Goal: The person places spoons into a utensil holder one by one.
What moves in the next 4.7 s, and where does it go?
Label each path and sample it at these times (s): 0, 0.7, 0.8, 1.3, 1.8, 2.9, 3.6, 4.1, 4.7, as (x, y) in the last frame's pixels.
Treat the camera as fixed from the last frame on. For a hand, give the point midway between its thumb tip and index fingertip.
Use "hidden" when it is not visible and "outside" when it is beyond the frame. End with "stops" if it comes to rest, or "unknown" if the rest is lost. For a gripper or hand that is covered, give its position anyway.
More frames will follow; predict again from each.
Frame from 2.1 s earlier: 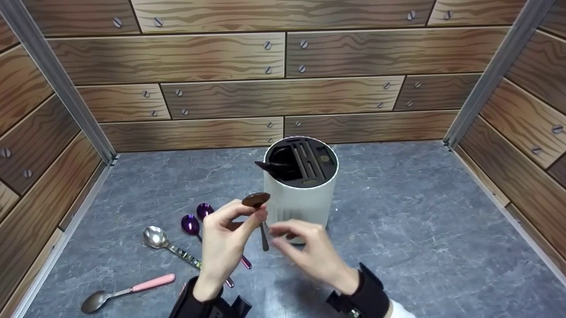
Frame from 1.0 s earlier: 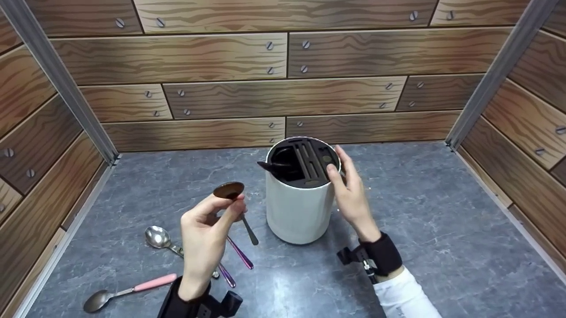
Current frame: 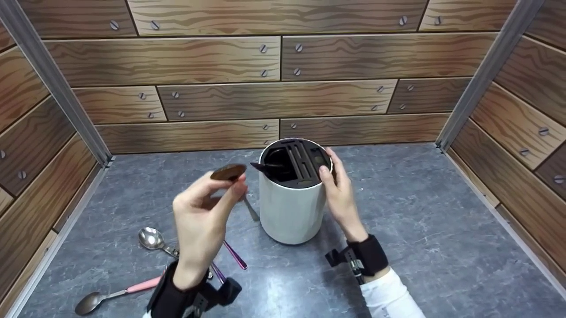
bronze spoon: (241, 189) (270, 130) (280, 128) (293, 128) (297, 132) (306, 148) (305, 160) (305, 161) (309, 164)
left hand: (252, 189) (283, 134) (292, 131) (309, 134) (312, 140) (315, 159) (312, 174) (312, 176) (316, 176)

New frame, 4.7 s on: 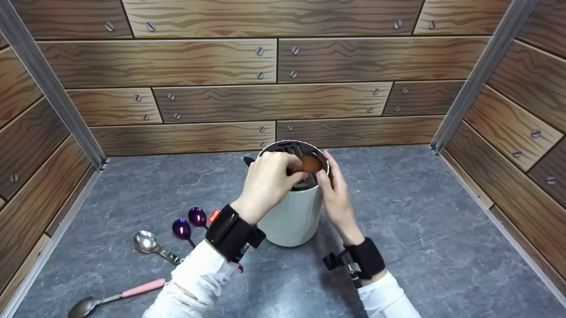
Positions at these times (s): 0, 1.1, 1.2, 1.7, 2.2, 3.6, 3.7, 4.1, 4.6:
blue-purple metallic spoon: (204, 227) (204, 227) (204, 227) (204, 227) (204, 227) (213, 234) (216, 232) (217, 229) (228, 219)
left hand: (313, 179) (305, 174) (298, 173) (248, 173) (222, 195) (219, 223) (220, 221) (223, 218) (236, 218)

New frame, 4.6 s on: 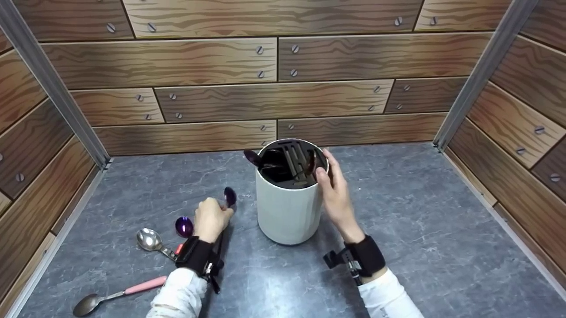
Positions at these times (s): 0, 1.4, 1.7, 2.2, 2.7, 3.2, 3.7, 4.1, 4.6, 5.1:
blue-purple metallic spoon: (226, 216) (217, 185) (214, 181) hidden hidden (250, 147) (267, 141) (276, 142) (287, 148) (290, 153)
left hand: (238, 216) (233, 192) (233, 192) (229, 186) (244, 167) (263, 148) (278, 143) (285, 145) (292, 152) (294, 159)

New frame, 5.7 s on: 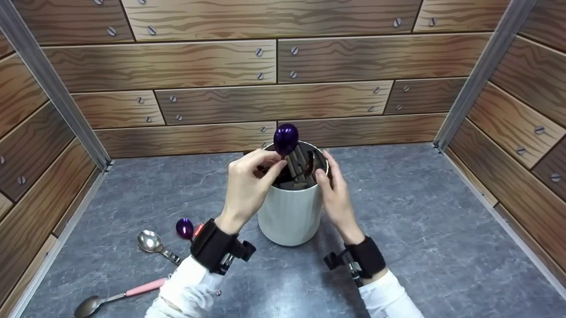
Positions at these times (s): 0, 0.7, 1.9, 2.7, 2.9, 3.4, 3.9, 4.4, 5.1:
blue-purple metallic spoon: (284, 158) (283, 165) (286, 168) (295, 168) (298, 168) (302, 164) stops
left hand: (292, 165) (291, 174) (293, 178) (300, 179) (301, 179) (303, 180) (296, 181) (269, 182) (219, 206)

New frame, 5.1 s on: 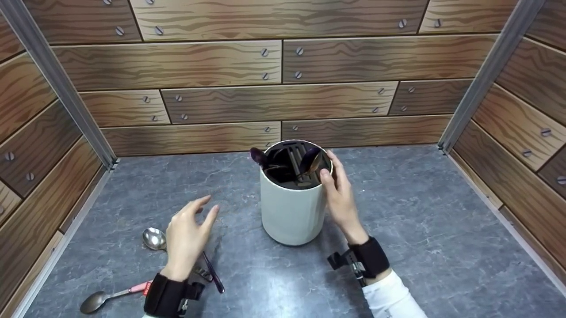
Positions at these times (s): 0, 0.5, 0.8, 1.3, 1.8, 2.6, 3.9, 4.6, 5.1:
magenta-purple metallic spoon: (205, 257) (205, 257) (205, 257) (204, 251) (204, 250) (218, 236) (231, 208) (233, 202) (237, 185)
left hand: (224, 205) (208, 225) (207, 234) (208, 239) (210, 240) (228, 234) (244, 209) (240, 206) (247, 187)

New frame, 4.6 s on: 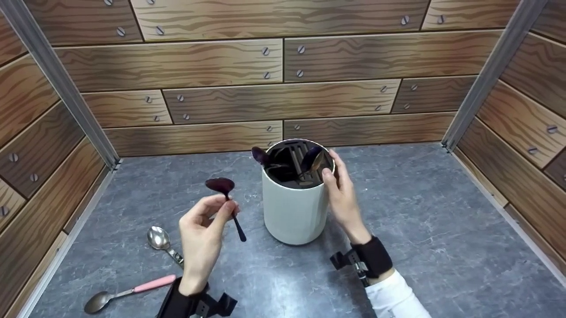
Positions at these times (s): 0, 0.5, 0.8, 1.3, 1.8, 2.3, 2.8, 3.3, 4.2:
magenta-purple metallic spoon: (230, 205) (236, 185) (247, 166) (263, 143) (284, 139) (291, 142) (292, 146) (292, 153) (292, 160)
left hand: (242, 206) (249, 187) (261, 170) (277, 147) (295, 145) (301, 149) (302, 156) (303, 164) (302, 171)

